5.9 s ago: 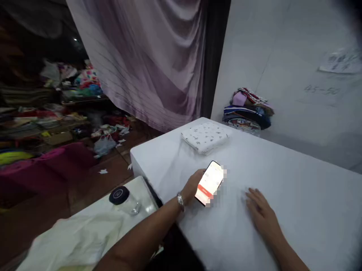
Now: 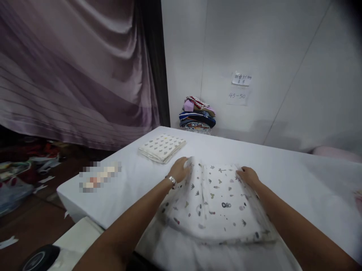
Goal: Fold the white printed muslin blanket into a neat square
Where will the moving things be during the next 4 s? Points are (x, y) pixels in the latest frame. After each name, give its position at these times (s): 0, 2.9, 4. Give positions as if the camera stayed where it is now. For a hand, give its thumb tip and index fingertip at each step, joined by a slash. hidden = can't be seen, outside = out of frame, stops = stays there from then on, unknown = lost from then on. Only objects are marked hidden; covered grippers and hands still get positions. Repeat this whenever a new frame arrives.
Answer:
white muslin blanket with mixed prints: (214, 203) (227, 175) (209, 170)
left hand: (189, 167)/(188, 160) (185, 161)/(188, 157) (204, 189)/(192, 196)
right hand: (238, 171)/(239, 173) (242, 218)/(243, 223) (247, 177)/(242, 175)

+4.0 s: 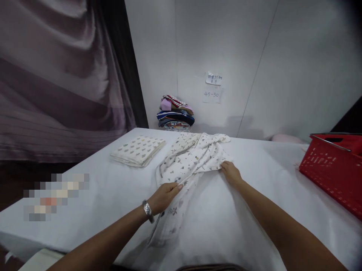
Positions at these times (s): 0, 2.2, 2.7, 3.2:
white muslin blanket with mixed prints: (189, 167) hidden hidden (178, 192)

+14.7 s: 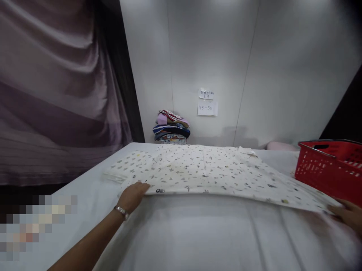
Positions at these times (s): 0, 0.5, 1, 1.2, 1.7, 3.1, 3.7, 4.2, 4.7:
white muslin blanket with mixed prints: (215, 173) (218, 211) (206, 202) (205, 199) (200, 192) (210, 178) (200, 180) (201, 192) (200, 192)
left hand: (139, 193)/(150, 190) outside/(136, 244) (121, 210)/(113, 209) (120, 210)/(120, 209) unknown

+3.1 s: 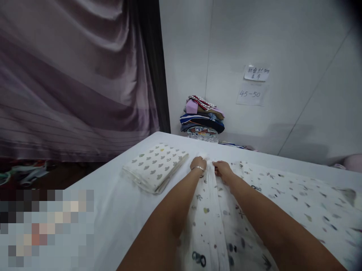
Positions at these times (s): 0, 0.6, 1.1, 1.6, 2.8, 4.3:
white muslin blanket with mixed prints: (266, 211) (273, 238) outside outside outside outside
left hand: (204, 162)/(203, 162) (202, 171)/(204, 171) (203, 198)/(209, 193) (206, 197)/(208, 196) (171, 211)/(174, 212) outside
right hand: (211, 163)/(213, 161) (203, 174)/(206, 170) (208, 208)/(206, 195) (210, 218)/(202, 199) (244, 187)/(237, 177) (263, 212)/(252, 199)

